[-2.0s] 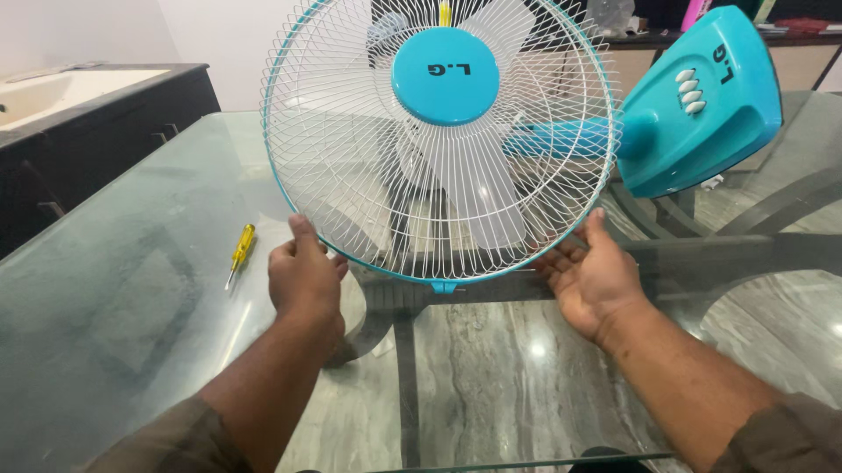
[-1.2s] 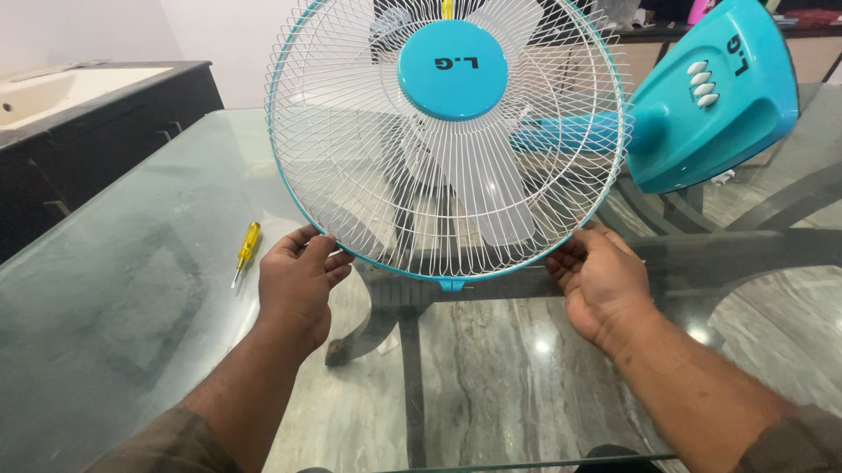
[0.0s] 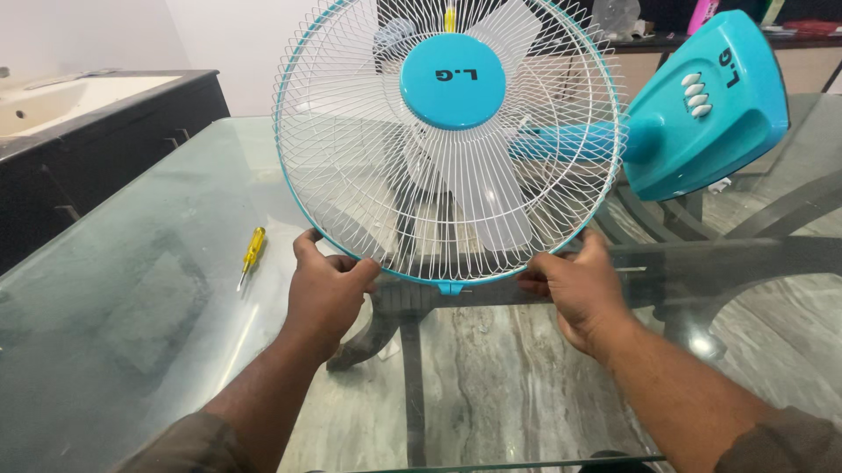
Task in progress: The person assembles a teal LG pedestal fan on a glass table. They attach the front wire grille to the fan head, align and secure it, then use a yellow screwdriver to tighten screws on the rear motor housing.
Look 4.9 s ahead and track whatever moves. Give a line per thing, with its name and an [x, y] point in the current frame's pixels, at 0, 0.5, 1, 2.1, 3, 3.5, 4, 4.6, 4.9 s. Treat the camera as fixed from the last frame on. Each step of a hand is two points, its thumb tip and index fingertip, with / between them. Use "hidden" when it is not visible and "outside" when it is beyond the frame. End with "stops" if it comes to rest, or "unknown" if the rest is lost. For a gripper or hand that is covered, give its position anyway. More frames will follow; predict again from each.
yellow screwdriver: [251, 256] [251, 256] [251, 256] [187, 166] [550, 158] [613, 204] [608, 223] [607, 222] [620, 216]
left hand: [371, 267]/[318, 236] [374, 265]/[317, 236] [379, 268]/[330, 247] [190, 196]/[192, 195] [402, 188]/[364, 118] [366, 219]/[296, 183] [362, 231]/[350, 228] [363, 233]/[353, 229] [365, 234]/[344, 233]
right hand: [530, 260]/[553, 229] [529, 258]/[543, 230] [529, 261]/[544, 235] [594, 242]/[612, 221] [541, 171]/[556, 163] [589, 192]/[605, 209] [598, 212]/[579, 240] [597, 215]/[579, 242] [612, 216]/[587, 240]

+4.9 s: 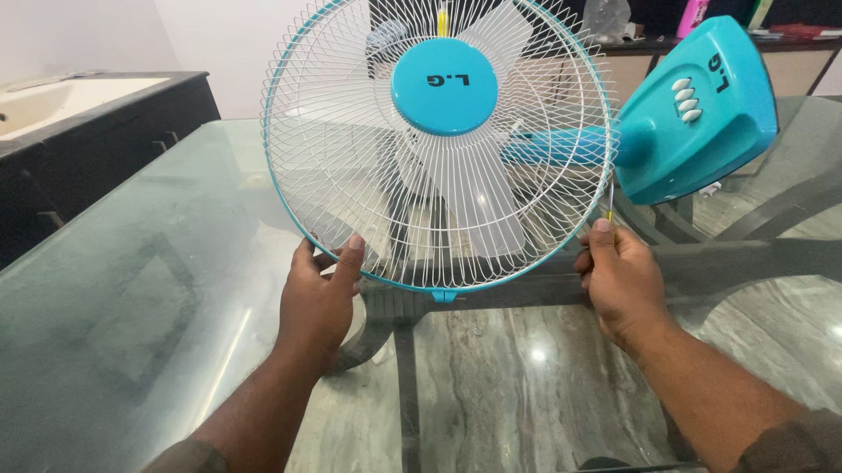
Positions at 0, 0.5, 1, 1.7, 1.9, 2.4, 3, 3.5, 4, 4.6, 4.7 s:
yellow screwdriver: [610, 221] [618, 240] [506, 195] [226, 219] [277, 249] [279, 244] [279, 239] [448, 153] [681, 194] [584, 270] [583, 270]
left hand: [357, 240]/[336, 238] [329, 224]/[265, 215] [506, 237]/[484, 157] [261, 197]/[264, 218] [273, 222]/[296, 240] [285, 223]/[310, 226] [256, 229]/[297, 236] [447, 177]/[439, 188] [291, 181]/[233, 186] [277, 211]/[348, 230] [279, 212]/[349, 231]
right hand: [603, 221]/[578, 244] [622, 212]/[597, 233] [502, 180]/[492, 212] [595, 182]/[600, 185] [606, 196]/[557, 204] [601, 200]/[558, 205] [594, 197]/[553, 207] [550, 133]/[521, 138] [676, 115]/[668, 153] [610, 197]/[556, 227] [609, 196]/[555, 225]

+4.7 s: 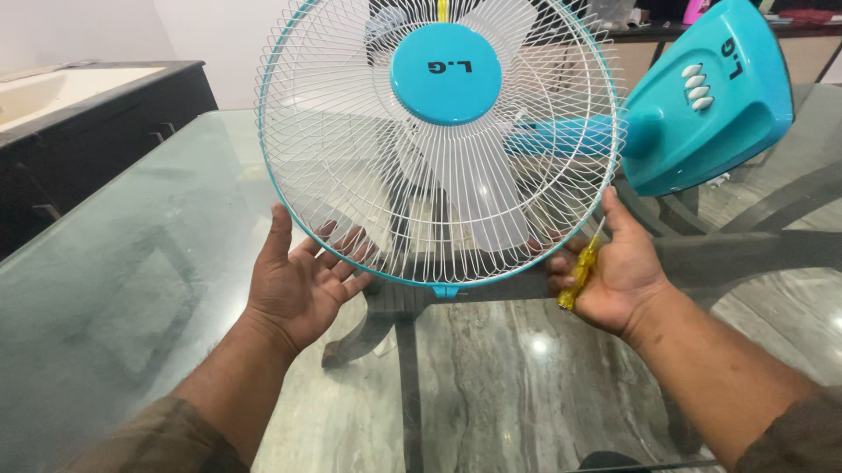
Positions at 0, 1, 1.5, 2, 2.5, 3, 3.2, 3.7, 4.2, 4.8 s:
teal LG fan with white wire grille: [445, 76] [407, 68] stops
yellow screwdriver: [584, 261] [543, 271] [639, 246] [710, 243] [726, 236] [715, 218] [734, 217] [587, 240] [391, 206] [200, 272]
left hand: [275, 203]/[347, 223] [304, 216]/[347, 219] [322, 228]/[339, 225] [329, 229]/[337, 228] [331, 239]/[288, 235] [325, 241]/[287, 252] [330, 247]/[286, 259] [472, 282]/[456, 272] [393, 239]/[385, 235] [205, 293]/[183, 296]
right hand: [611, 186]/[555, 217] [545, 198]/[522, 235] [607, 194]/[619, 204] [714, 175]/[743, 163] [681, 211]/[687, 206] [688, 200]/[685, 209] [716, 191]/[704, 214] [606, 186]/[572, 219] [524, 253]/[549, 223] [653, 230]/[683, 233]

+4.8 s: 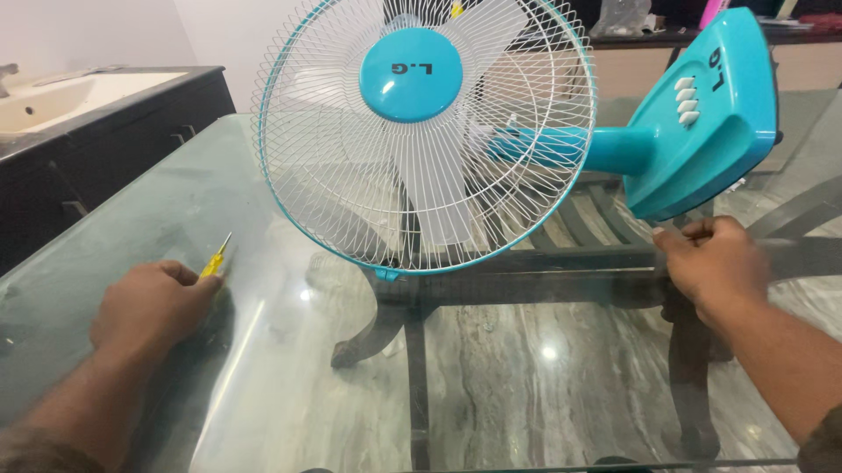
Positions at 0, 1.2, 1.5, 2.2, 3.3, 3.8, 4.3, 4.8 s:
teal LG fan with white wire grille: [410, 78] [416, 77] [417, 76] [406, 77] [442, 66] [438, 69] stops
left hand: [216, 287]/[196, 290] [387, 256]/[316, 232] [404, 258]/[315, 228] [330, 235]/[340, 239] [362, 251]/[379, 257] [360, 255]/[360, 255] [318, 240]/[329, 243] [323, 240]/[336, 248]
right hand: [659, 236]/[690, 240] [666, 194]/[697, 186] [661, 206]/[702, 197] [646, 227]/[713, 224] [577, 208]/[547, 229] [569, 220]/[543, 235] [571, 220]/[548, 232] [576, 222]/[559, 230]

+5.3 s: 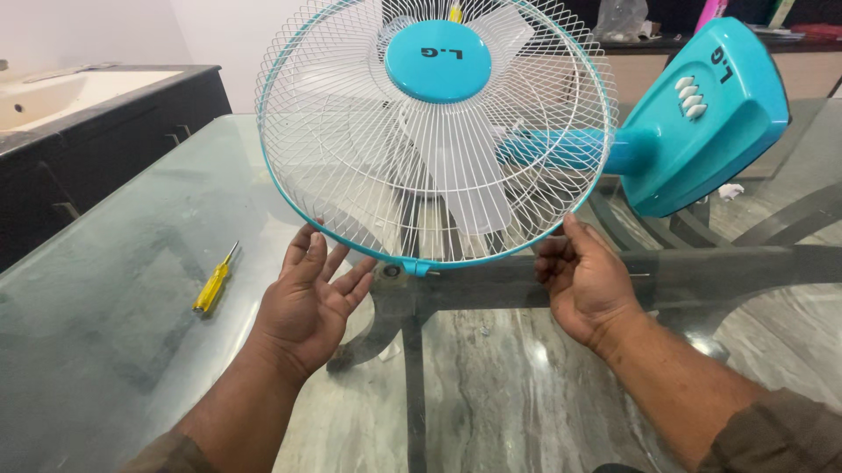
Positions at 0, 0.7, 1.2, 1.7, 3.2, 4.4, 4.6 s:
teal LG fan with white wire grille: [438, 63] [460, 58] [472, 60] [475, 64] [531, 65] [425, 29] [412, 23]
left hand: [316, 237]/[323, 221] [340, 253]/[372, 228] [319, 238]/[352, 249] [255, 126]/[288, 160] [393, 109]/[354, 154] [312, 54]/[335, 111] [339, 74]/[346, 134]
right hand: [573, 217]/[558, 229] [558, 213]/[519, 218] [578, 212]/[536, 208] [611, 200]/[541, 195] [604, 191]/[546, 210] [596, 49]/[534, 73] [589, 63]/[532, 87]

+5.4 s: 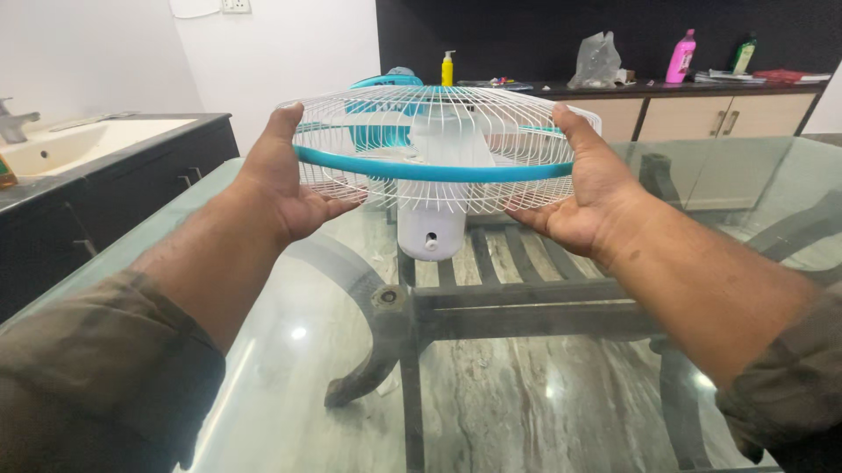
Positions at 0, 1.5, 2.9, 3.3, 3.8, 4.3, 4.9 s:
teal LG fan with white wire grille: [428, 92] [482, 94] [506, 110] [502, 115] [538, 128] [586, 131] [593, 134]
left hand: [299, 99]/[336, 128] [453, 229]/[426, 251] [453, 222]/[352, 222] [253, 180]/[150, 161] [303, 217]/[288, 226] [371, 226]/[351, 217] [398, 243]/[356, 237]
right hand: [562, 111]/[532, 137] [578, 129]/[540, 159] [581, 217]/[570, 228] [594, 219]/[568, 226] [632, 243]/[605, 244] [675, 247]/[648, 267] [594, 256]/[683, 243]

